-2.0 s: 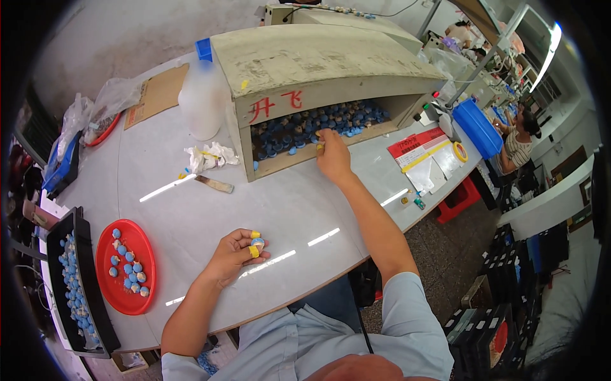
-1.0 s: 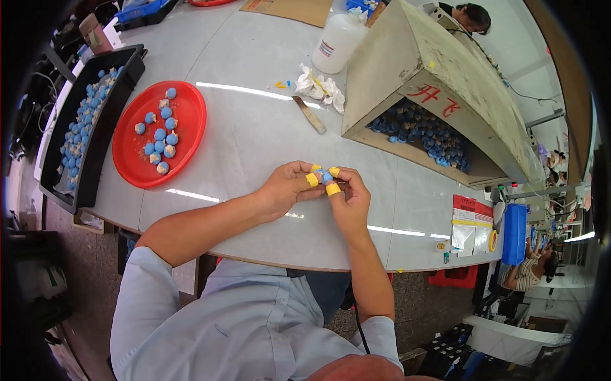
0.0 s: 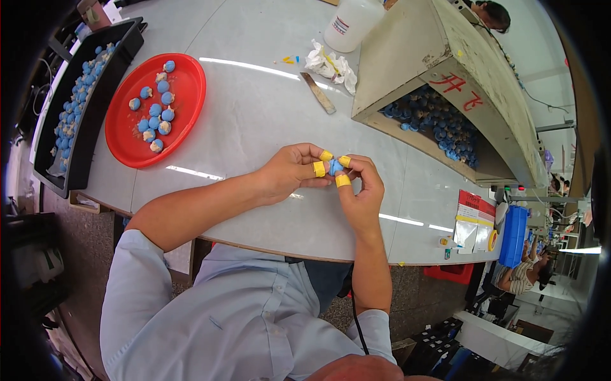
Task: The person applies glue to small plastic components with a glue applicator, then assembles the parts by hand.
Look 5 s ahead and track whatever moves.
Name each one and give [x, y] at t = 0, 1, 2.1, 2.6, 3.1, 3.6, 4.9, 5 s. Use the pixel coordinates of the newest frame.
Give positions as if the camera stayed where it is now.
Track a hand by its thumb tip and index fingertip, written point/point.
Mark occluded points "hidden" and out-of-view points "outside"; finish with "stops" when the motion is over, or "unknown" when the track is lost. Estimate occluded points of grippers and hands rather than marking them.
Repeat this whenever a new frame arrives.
blue and beige toy head: [332, 168] [329, 170] [326, 178] [329, 157] [327, 164] stops
small blue plastic cap: [338, 167] [333, 168] hidden [331, 155] [329, 163] stops
left hand: [329, 163]/[332, 160] [329, 160]/[329, 167] [326, 168]/[325, 172] [329, 154]/[327, 150] [322, 163]/[325, 158] [320, 168]/[321, 165] [320, 166]/[324, 158] [320, 165]/[323, 158]
right hand: [341, 173]/[346, 162] [329, 169]/[335, 170] [336, 168]/[337, 180] [341, 162]/[340, 157] [337, 168]/[334, 159] [330, 172]/[330, 166] stops

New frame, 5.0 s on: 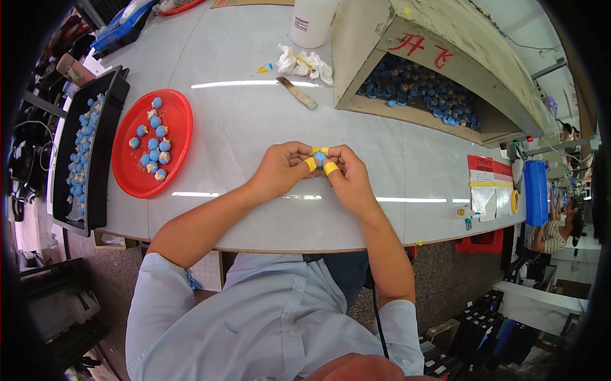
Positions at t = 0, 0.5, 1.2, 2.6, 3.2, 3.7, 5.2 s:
blue and beige toy head: [320, 159] [319, 161] [320, 163] [283, 146] hidden hidden hidden
small blue plastic cap: [321, 158] [320, 160] [321, 162] [282, 143] hidden hidden hidden
blue and beige toy head: hidden hidden hidden hidden hidden [334, 159] [333, 181]
small glue bottle with blue nozzle: [463, 211] [463, 211] [463, 211] [463, 211] [463, 211] [463, 211] [373, 197]
left hand: [314, 161]/[318, 154] [314, 164]/[316, 158] [314, 162]/[317, 160] [287, 146]/[283, 130] [153, 141]/[136, 121] [335, 172]/[332, 148] [333, 181]/[336, 172]
right hand: [326, 162]/[325, 155] [325, 165]/[324, 160] [328, 165]/[326, 158] [360, 131]/[358, 125] [397, 89]/[403, 74] [345, 160]/[344, 145] [359, 196]/[373, 183]

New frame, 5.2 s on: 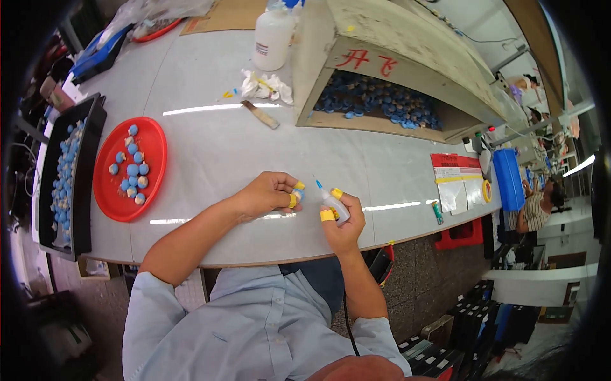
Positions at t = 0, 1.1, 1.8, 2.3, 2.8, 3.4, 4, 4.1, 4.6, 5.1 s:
blue and beige toy head: [297, 195] [293, 202] [293, 202] [290, 198] [287, 192] [288, 191] [278, 170] [276, 167] [271, 166] [290, 170]
small blue plastic cap: [349, 114] [349, 114] [349, 114] [349, 114] [349, 114] [349, 114] [302, 156] [289, 174] [280, 167] [294, 167]
small glue bottle with blue nozzle: [334, 205] [318, 224] [315, 226] [322, 227] [420, 203] [428, 206] stops
left hand: [297, 196]/[299, 187] [294, 204]/[297, 197] [292, 202]/[295, 196] [290, 200]/[293, 193] [285, 193]/[290, 185] [282, 193]/[288, 183] [278, 173]/[276, 167] [276, 168]/[274, 163] [268, 166]/[267, 162] [279, 167]/[284, 163]
right hand: [323, 206]/[333, 193] [313, 221]/[321, 211] [308, 223]/[317, 215] [312, 224]/[322, 214] [412, 199]/[421, 198] [381, 151]/[389, 142] [311, 147]/[308, 144] [296, 164]/[292, 161] [286, 171]/[287, 161] [298, 172]/[298, 161]

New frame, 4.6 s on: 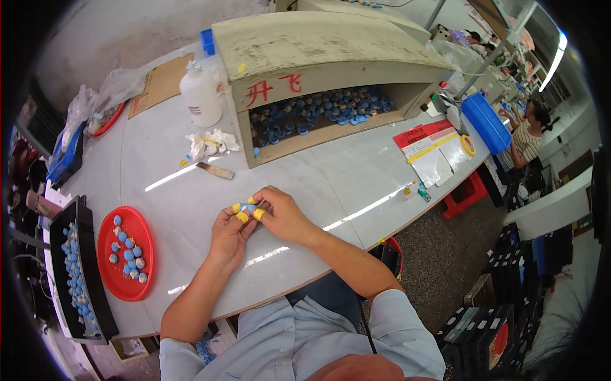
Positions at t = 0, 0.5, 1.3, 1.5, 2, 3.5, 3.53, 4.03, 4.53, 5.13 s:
blue and beige toy head: [246, 210] [263, 208] [264, 211] [264, 212] [266, 212] [263, 222] [263, 222] [264, 222] [259, 209] [260, 207]
small blue plastic cap: [251, 209] [263, 205] [265, 209] [264, 209] [266, 210] hidden hidden hidden [257, 208] [259, 206]
left hand: [243, 210]/[242, 207] [252, 209]/[257, 202] [260, 210]/[262, 205] [261, 211]/[260, 206] [261, 211]/[264, 206] [258, 214]/[261, 217] [259, 214]/[261, 217] [259, 214]/[261, 216] [257, 208]/[259, 208] [256, 208]/[257, 202]
right hand: [259, 209]/[257, 201] [271, 207]/[267, 198] [274, 209]/[269, 200] [274, 210]/[269, 201] [273, 210]/[270, 203] [265, 207]/[272, 213] [265, 207]/[272, 213] [265, 206]/[273, 214] [265, 199]/[270, 208] [266, 203]/[262, 198]

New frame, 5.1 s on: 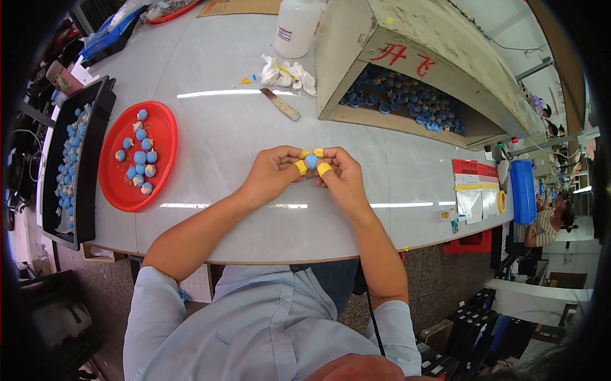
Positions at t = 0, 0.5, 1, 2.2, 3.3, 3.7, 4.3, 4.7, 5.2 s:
blue and beige toy head: [310, 162] [310, 169] [309, 170] [309, 169] [137, 154] hidden hidden hidden hidden
small blue plastic cap: [312, 161] [311, 167] [310, 168] [310, 168] [137, 154] hidden hidden hidden hidden
blue and beige toy head: hidden hidden hidden hidden hidden hidden [376, 103] [313, 152] [291, 163]
left hand: [306, 162]/[308, 156] [305, 171]/[309, 166] [304, 173]/[304, 167] [304, 170]/[305, 165] [148, 145]/[135, 127] [135, 164]/[119, 144] [244, 150]/[238, 126] [316, 156]/[314, 140] [295, 160]/[303, 148]
right hand: [319, 161]/[316, 154] [318, 170]/[317, 165] [316, 172]/[317, 168] [316, 170]/[315, 165] [390, 114]/[394, 107] [370, 89]/[389, 80] [376, 102]/[380, 101] [323, 155]/[320, 151] [386, 205]/[398, 200]

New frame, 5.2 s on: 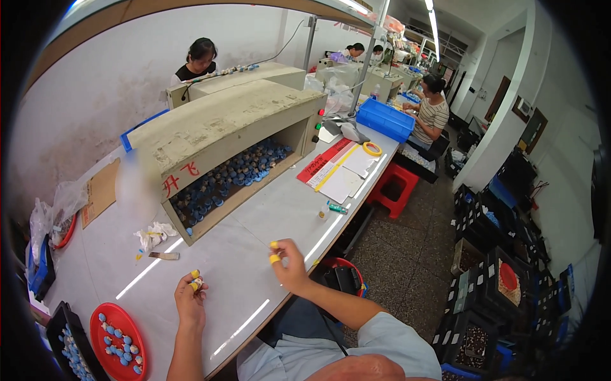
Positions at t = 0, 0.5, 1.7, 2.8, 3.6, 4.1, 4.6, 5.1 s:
blue and beige toy head: [198, 284] [203, 281] [215, 293] [231, 293] [225, 292] [225, 292] [224, 291] [212, 288]
small glue bottle with blue nozzle: [323, 211] [323, 211] [226, 267] [239, 286] [238, 293] [238, 291] [244, 282] [321, 215]
left hand: [197, 281]/[196, 270] [204, 279]/[204, 274] [215, 292]/[215, 286] [231, 294]/[230, 287] [225, 289]/[224, 286] [225, 291]/[225, 286] [224, 290]/[224, 287] [209, 291]/[209, 284]
right hand: [273, 254]/[275, 244] [323, 224]/[344, 209] [232, 274]/[231, 259] [246, 288]/[245, 280] [244, 295]/[242, 287] [243, 294]/[242, 285] [249, 287]/[249, 275] [320, 216]/[326, 212]

